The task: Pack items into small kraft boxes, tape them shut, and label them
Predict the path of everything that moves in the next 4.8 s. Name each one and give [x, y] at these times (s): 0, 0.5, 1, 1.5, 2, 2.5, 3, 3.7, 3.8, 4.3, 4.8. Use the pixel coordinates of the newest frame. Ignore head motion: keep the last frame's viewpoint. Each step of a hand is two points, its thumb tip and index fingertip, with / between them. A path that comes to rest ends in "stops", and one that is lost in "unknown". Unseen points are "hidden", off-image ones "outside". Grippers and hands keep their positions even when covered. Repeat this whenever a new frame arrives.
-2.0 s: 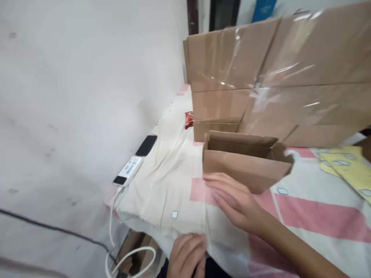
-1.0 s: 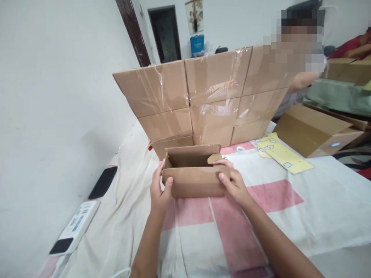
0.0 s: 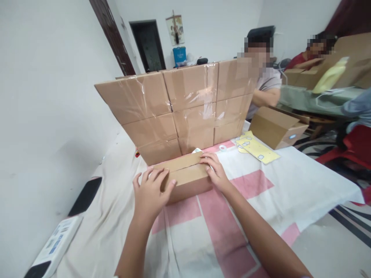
small kraft box: [181, 178] [176, 177] [175, 175] [174, 174] [173, 173] [173, 173] [172, 174] stops
white tape dispenser: [197, 151] [197, 151] [197, 151] [201, 153] stops
left hand: [173, 180]/[172, 171] [177, 186]/[170, 169] [176, 185]/[168, 169] [177, 185]/[167, 169] [173, 182]/[166, 168] [173, 182]/[166, 168] [174, 184]/[166, 169] [175, 188]/[167, 170] stops
right hand: [205, 166]/[199, 163] [216, 150]/[213, 152] [203, 151]/[204, 154] [207, 148]/[206, 154] [209, 156]/[211, 162] [212, 154]/[214, 163] [210, 159]/[213, 160] [210, 155]/[212, 156] [211, 155]/[214, 156] [213, 153]/[222, 154] [214, 156]/[223, 158]

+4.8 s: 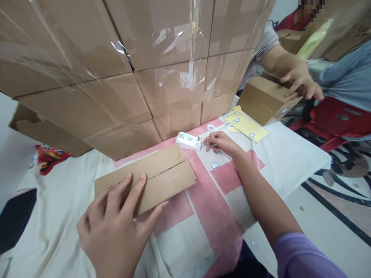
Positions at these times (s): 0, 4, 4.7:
left hand: [156, 198]/[139, 175] [150, 196]/[133, 170] [162, 191]/[146, 174]
right hand: [204, 140]/[215, 142] [204, 143]/[203, 139] [211, 135]/[215, 133]

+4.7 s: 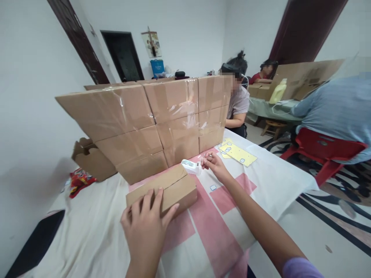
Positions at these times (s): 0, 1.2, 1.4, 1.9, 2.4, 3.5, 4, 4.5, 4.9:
small kraft box: [163, 195] [150, 204] [150, 203] [151, 203] [152, 205] [160, 205] [157, 209] stops
strip of clear tape: [202, 161] [162, 188] [161, 187] [161, 188] [161, 193] stops
small blue-edged label sticker: hidden hidden hidden hidden hidden [244, 158] [204, 176] [194, 189] [193, 188]
left hand: [169, 202]/[158, 189] [158, 183]/[154, 189] [159, 184]/[156, 187] [160, 184]/[156, 188] [162, 183]/[151, 185] [162, 181]/[159, 181] [161, 189]/[162, 180] [161, 191]/[159, 181] [158, 191]/[155, 180]
right hand: [203, 160]/[207, 159] [173, 188]/[163, 179] [173, 187]/[163, 179] [174, 191]/[159, 189] [170, 203]/[162, 195] [244, 160]/[242, 160] [206, 175]/[204, 175] [194, 189]/[194, 188] [193, 188]/[193, 188]

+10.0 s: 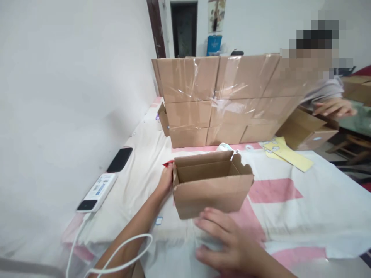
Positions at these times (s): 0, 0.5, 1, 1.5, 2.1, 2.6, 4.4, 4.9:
small kraft box: [212, 185] [213, 198] [213, 204] [203, 206] [208, 208] [211, 204] [210, 199] [210, 197]
red snack bag: hidden [208, 170] [227, 189] hidden hidden hidden hidden hidden
white tape dispenser: [225, 148] [225, 148] [225, 148] [225, 148] [225, 148] [225, 148] [228, 155] [228, 153]
right hand: [208, 242]/[196, 240] [241, 200]/[244, 182] [243, 207]/[256, 183] [239, 205]/[254, 179] [245, 216]/[253, 195] [239, 196]/[234, 181] [233, 149]/[232, 149] [230, 148]/[230, 148]

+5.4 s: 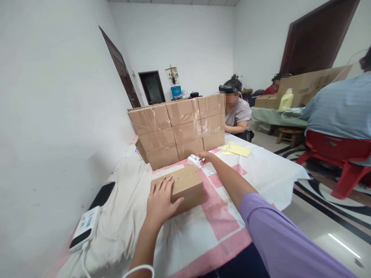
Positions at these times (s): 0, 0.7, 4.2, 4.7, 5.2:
right hand: [194, 155]/[195, 156] [200, 158]/[200, 160] [201, 161]/[200, 158] [198, 159]/[200, 149] [192, 162]/[192, 142]

